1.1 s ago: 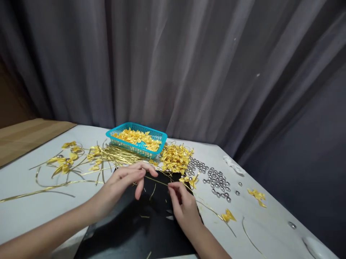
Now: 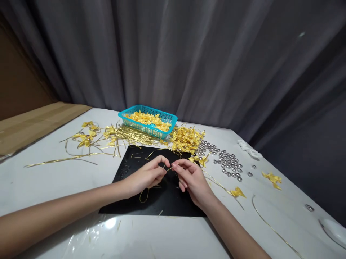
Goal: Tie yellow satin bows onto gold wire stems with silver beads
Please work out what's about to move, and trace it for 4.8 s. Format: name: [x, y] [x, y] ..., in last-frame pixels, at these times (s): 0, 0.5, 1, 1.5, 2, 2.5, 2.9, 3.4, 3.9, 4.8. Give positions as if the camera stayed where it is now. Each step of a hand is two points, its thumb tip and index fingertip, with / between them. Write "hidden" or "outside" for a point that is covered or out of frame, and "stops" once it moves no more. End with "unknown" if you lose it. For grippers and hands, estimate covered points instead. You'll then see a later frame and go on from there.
left hand: [168, 170]/[169, 169] [172, 166]/[170, 178] [168, 162]/[174, 167] [171, 172]/[169, 173] [172, 168]/[167, 173] [170, 168]/[165, 176] [167, 166]/[165, 175] [166, 166]/[164, 176] [168, 168]/[171, 165] [168, 168]/[165, 174]
right hand: [173, 164]/[173, 166] [174, 165]/[174, 168] [175, 168]/[172, 170] [173, 172]/[171, 175] [168, 168]/[167, 170] [167, 174]/[165, 170] [167, 170]/[164, 166] [169, 168]/[169, 171] [171, 169]/[170, 172] [176, 167]/[174, 167]

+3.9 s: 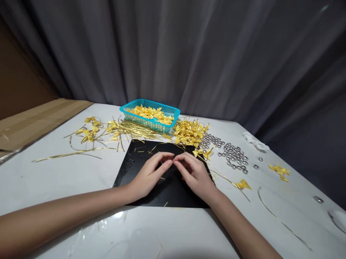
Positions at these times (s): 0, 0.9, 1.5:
left hand: [173, 161]/[176, 159] [172, 161]/[170, 167] [174, 163]/[171, 169]
right hand: [176, 163]/[174, 166] [181, 161]/[179, 160] [177, 162]/[175, 166]

